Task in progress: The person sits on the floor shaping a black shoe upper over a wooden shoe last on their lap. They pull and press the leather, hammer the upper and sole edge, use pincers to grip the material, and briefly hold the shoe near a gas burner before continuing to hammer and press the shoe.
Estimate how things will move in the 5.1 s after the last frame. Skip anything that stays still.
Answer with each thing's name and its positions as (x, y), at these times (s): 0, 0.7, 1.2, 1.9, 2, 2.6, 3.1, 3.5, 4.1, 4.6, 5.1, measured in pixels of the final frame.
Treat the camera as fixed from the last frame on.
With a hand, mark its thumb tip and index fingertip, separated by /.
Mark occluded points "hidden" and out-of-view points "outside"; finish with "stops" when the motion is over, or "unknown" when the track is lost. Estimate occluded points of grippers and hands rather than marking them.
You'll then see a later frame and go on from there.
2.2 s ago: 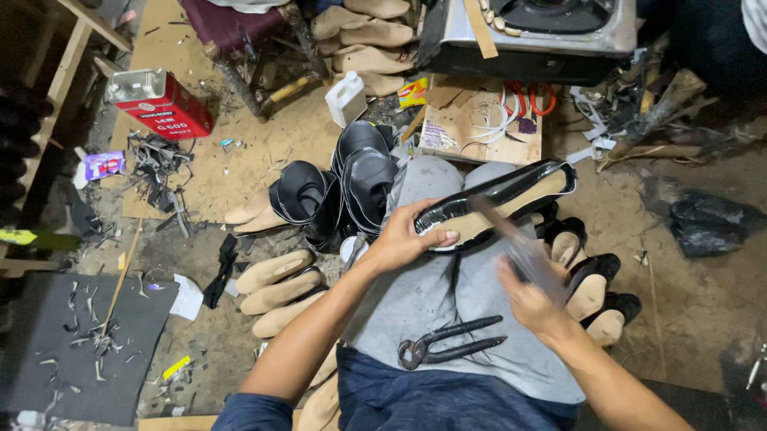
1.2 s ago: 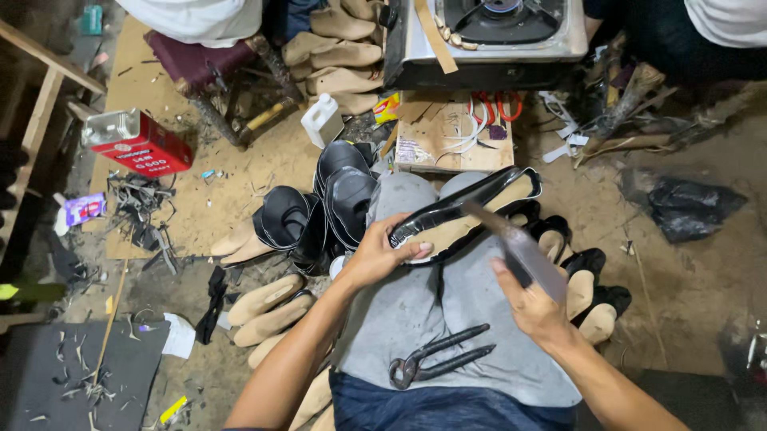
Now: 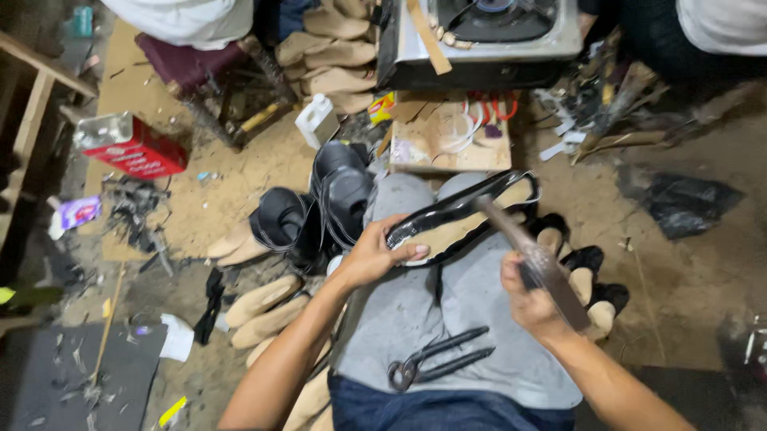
black shoe on wooden last: (463, 219) (466, 213) (467, 215) (464, 222) (465, 222) (440, 219) (407, 211) (404, 212) (423, 249) (422, 247) (437, 248)
metal hammer with black grip: (536, 266) (434, 273) (463, 307) (517, 390) (547, 335) stops
left hand: (425, 251)/(425, 225) (424, 253)/(422, 221) (426, 252)/(423, 218) (390, 249)/(416, 208) (390, 249)/(419, 212) (376, 208)/(411, 198) (362, 209)/(434, 205) (356, 210)/(433, 208) (382, 225)/(450, 226) (406, 282)/(370, 221) (449, 281)/(393, 170)
right hand: (501, 257)/(506, 258) (449, 285)/(456, 265) (452, 287)/(468, 272) (532, 350)/(535, 334) (537, 320)/(541, 312) (470, 265)/(481, 246) (495, 280)/(485, 275) (495, 275)/(485, 270) (438, 326)/(470, 284) (458, 275)/(455, 242) (448, 305)/(447, 252)

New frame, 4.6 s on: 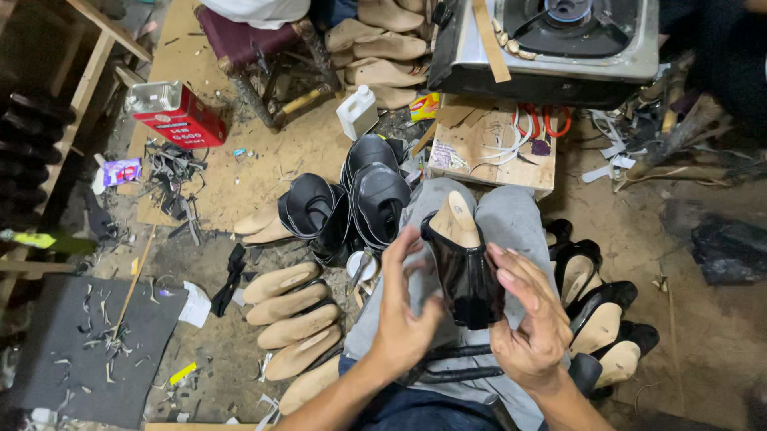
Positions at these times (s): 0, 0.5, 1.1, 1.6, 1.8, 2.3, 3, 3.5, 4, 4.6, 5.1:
black shoe on wooden last: (463, 263) (477, 266) (465, 303) (477, 282) (489, 279) (494, 280) (470, 274) (462, 305) (458, 301) (471, 253) (508, 232)
left hand: (439, 295)/(411, 228) (492, 306)/(448, 183) (427, 178)/(459, 198) (489, 263)/(471, 196) (500, 285)/(489, 217) (507, 299)/(499, 232) (471, 299)/(444, 215) (460, 326)/(437, 266) (445, 332)/(435, 284) (436, 234)/(438, 215) (401, 203)/(431, 175)
right hand: (497, 298)/(502, 267) (477, 323)/(482, 269) (477, 327)/(464, 299) (497, 285)/(515, 218) (501, 257)/(506, 205) (503, 273)/(493, 219) (493, 308)/(514, 235) (475, 347)/(525, 290) (471, 342)/(510, 288) (485, 294)/(520, 231) (525, 281)/(518, 227)

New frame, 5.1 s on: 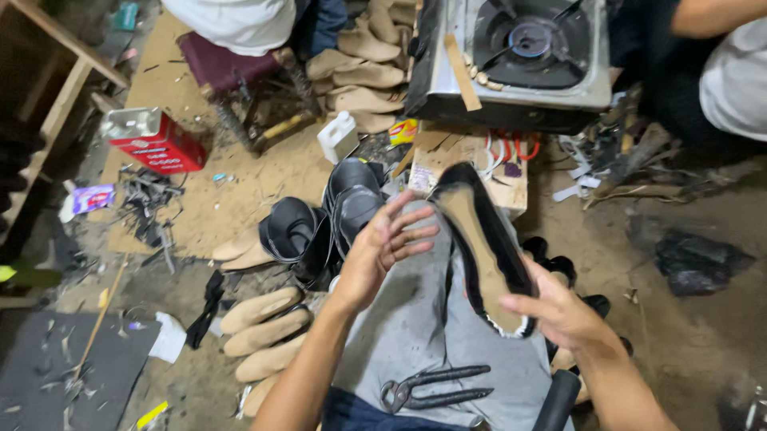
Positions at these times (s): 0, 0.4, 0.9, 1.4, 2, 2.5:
black shoe on wooden last: (483, 251) (568, 85) (576, 7) (576, 34) outside (568, 14)
left hand: (380, 226)/(408, 199) (441, 263)/(452, 252) (436, 261)/(448, 251) stops
right hand: (501, 299)/(492, 247) (606, 70)/(549, 95) (585, 65)/outside (543, 25)/(586, 19) (551, 42)/outside (571, 67)/outside

